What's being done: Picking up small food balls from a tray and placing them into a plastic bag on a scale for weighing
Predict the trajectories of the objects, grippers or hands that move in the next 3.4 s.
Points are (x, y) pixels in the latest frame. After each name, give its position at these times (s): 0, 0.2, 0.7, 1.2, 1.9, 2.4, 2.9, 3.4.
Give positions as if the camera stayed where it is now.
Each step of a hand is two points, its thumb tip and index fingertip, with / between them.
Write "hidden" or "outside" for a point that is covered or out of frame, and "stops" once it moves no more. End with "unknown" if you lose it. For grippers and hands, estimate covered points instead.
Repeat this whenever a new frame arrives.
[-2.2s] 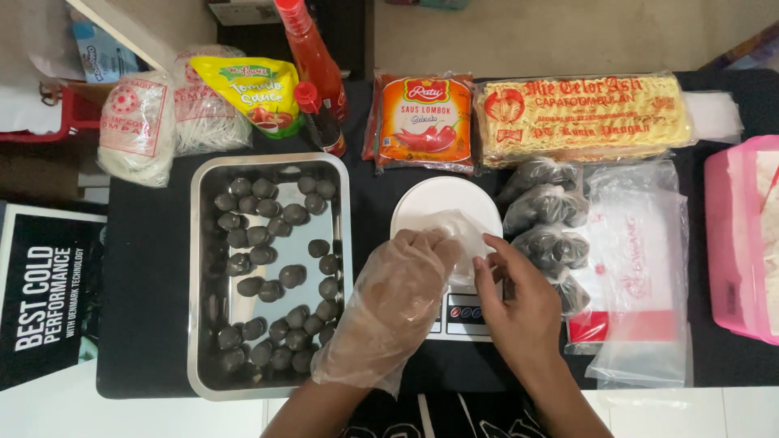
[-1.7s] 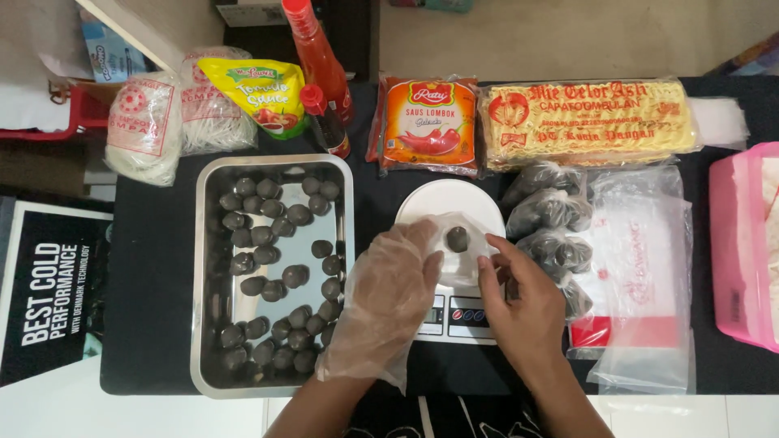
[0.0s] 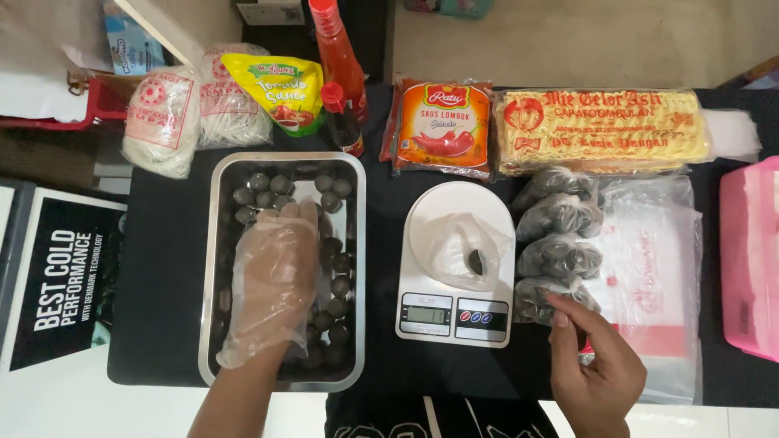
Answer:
small clear plastic bag: (456, 251) (456, 251) (456, 251) (475, 243) (481, 254) (487, 258) stops
left hand: (278, 226)/(297, 205) (298, 233)/(310, 207) (293, 231)/(305, 227) (450, 270)/(455, 261) (459, 266)/(457, 253) (462, 291)/(486, 261) (450, 282)/(458, 267) (443, 273)/(459, 268)
right hand: (564, 313)/(554, 300) (562, 315)/(553, 302) (545, 309)/(538, 293) (491, 280)/(502, 255) (505, 280)/(510, 258) (514, 283)/(518, 262) (511, 288)/(515, 267) (516, 287)/(522, 265)

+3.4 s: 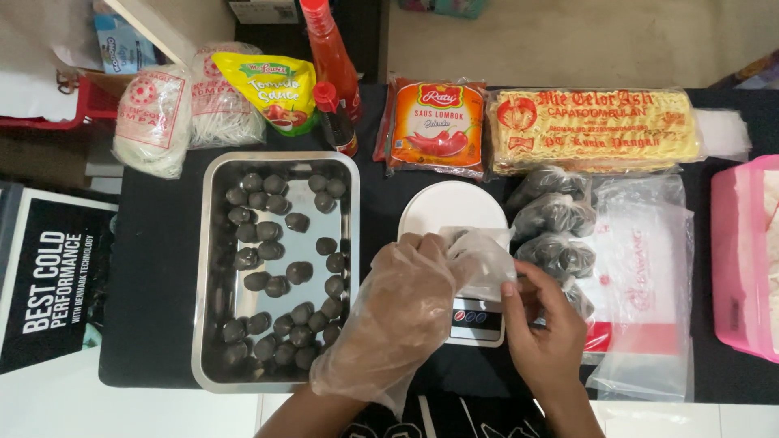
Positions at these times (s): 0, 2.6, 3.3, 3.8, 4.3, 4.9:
small clear plastic bag: (482, 260) (505, 263) (483, 257) (474, 259) stops
dark food ball: (270, 249) (270, 249) (270, 249) hidden hidden (335, 249)
left hand: (434, 273)/(451, 267) (475, 271)/(477, 256) (455, 237)/(434, 250) (262, 245)/(264, 225) (264, 267)/(252, 242) (354, 261)/(345, 240)
right hand: (508, 286)/(514, 264) (519, 278)/(525, 256) (510, 263)/(514, 257) (604, 299)/(599, 289) (603, 300)/(591, 293) (506, 280)/(519, 259)

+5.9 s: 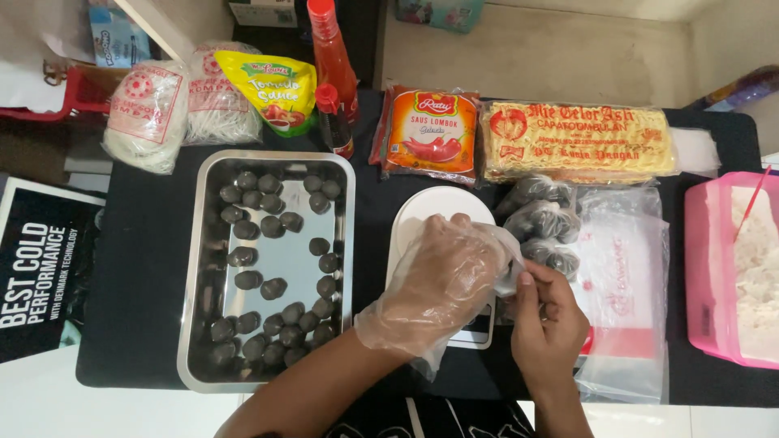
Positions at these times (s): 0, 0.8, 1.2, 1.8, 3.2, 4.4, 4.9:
small clear plastic bag: (503, 258) (508, 261) (489, 248) (484, 250) (464, 254) (480, 254) (483, 252)
dark food ball: (271, 226) (271, 226) (271, 226) (271, 226) (294, 226) hidden hidden
left hand: (469, 259)/(479, 256) (474, 259)/(481, 248) (454, 220)/(446, 235) (452, 231)/(432, 253) (314, 234)/(301, 237) (472, 223)/(449, 222) (479, 247)/(466, 227)
right hand: (528, 279)/(525, 265) (532, 280)/(531, 267) (527, 260)/(526, 251) (513, 273)/(515, 258) (488, 306)/(485, 286) (487, 255)/(505, 237) (500, 250)/(508, 232)

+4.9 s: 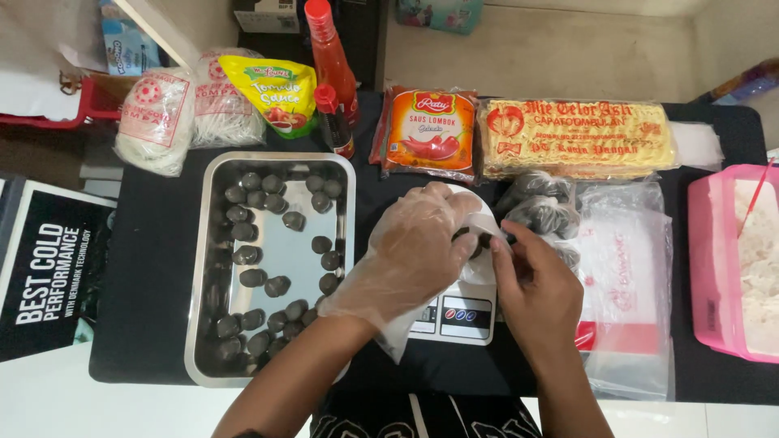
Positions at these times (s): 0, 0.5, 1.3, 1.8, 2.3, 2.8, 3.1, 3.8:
small clear plastic bag: (480, 246) (468, 248) (468, 248) (465, 247) (493, 242) (494, 238) (491, 233) (479, 228)
left hand: (475, 240)/(462, 221) (247, 256)/(269, 263) (291, 357)/(302, 350) (298, 353)/(304, 344) (476, 260)/(493, 252) (481, 225)/(479, 243) (475, 217)/(481, 242) (449, 211)/(460, 220)
right hand: (496, 242)/(504, 225) (564, 281)/(554, 269) (540, 277)/(532, 265) (508, 257)/(509, 240) (518, 245)/(513, 230) (516, 236)/(511, 225) (516, 236)/(508, 224) (503, 235)/(494, 222)

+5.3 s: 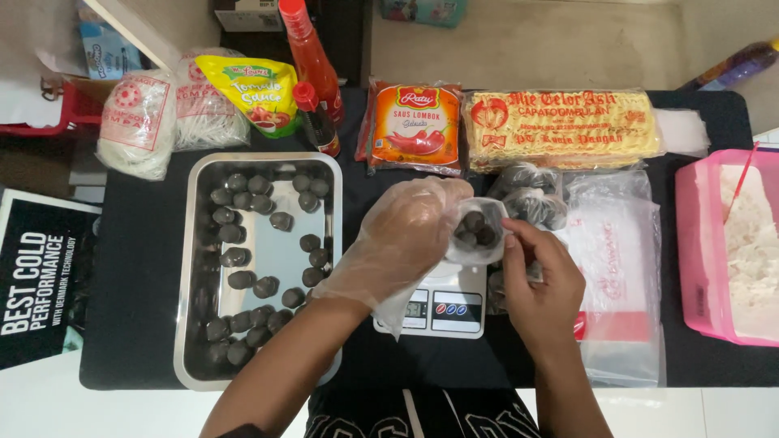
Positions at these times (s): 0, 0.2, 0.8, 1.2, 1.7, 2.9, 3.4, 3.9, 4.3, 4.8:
small clear plastic bag: (475, 232) (476, 234) (464, 236) (445, 232) (447, 221) (447, 221) (451, 220) (462, 225) (450, 225) (448, 226)
dark food ball: (279, 321) (279, 321) (279, 321) (279, 321) (279, 321) (267, 302) (391, 245) (444, 216) hidden hidden
left hand: (463, 214)/(459, 200) (465, 217)/(454, 205) (431, 241)/(443, 206) (400, 239)/(399, 210) (271, 332)/(268, 305) (275, 310)/(262, 286) (396, 259)/(392, 235) (452, 220)/(446, 190) (422, 208)/(425, 208) (418, 208)/(421, 192)
right hand: (512, 236)/(504, 220) (505, 248)/(517, 226) (501, 262)/(515, 233) (499, 253)/(505, 230) (541, 265)/(538, 256) (473, 280)/(464, 264) (493, 233)/(498, 218) (494, 235)/(492, 227) (490, 229)/(487, 218) (486, 235)/(488, 217)

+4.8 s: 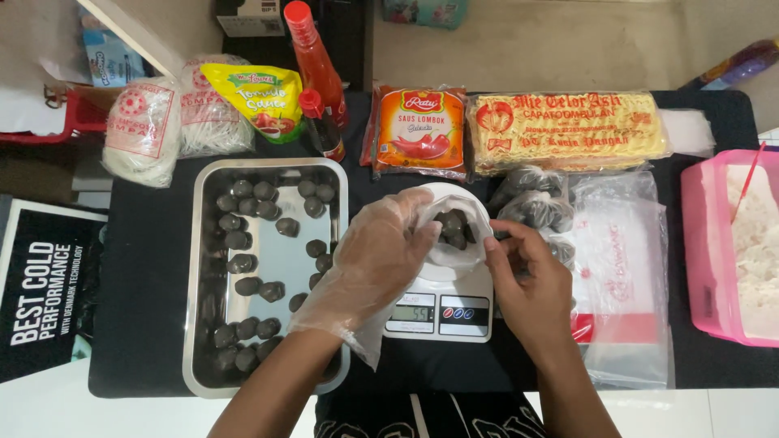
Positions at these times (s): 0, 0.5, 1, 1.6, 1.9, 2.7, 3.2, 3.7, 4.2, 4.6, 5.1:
small clear plastic bag: (454, 232) (452, 232) (452, 232) (452, 232) (452, 232) (452, 232) (449, 227) (479, 233) (479, 243) (478, 240) (456, 227)
dark food ball: (268, 349) (268, 349) (268, 349) (268, 349) hidden hidden (369, 305) hidden hidden hidden hidden
left hand: (424, 216)/(426, 199) (222, 356)/(195, 274) (267, 338)/(241, 311) (245, 336)/(252, 299) (288, 357)/(278, 330) (267, 350)/(274, 318) (380, 311)/(388, 287) (463, 229)/(477, 208) (451, 232)/(464, 214) (451, 229)/(470, 222) (357, 244)/(356, 237)
right hand: (493, 241)/(494, 223) (609, 272)/(623, 327) (615, 287)/(612, 336) (596, 282)/(598, 334) (592, 282)/(594, 332) (529, 263)/(531, 273) (487, 238)/(490, 235) (500, 235)/(500, 229) (495, 243)/(497, 238) (496, 247)/(497, 241) (562, 265)/(558, 258)

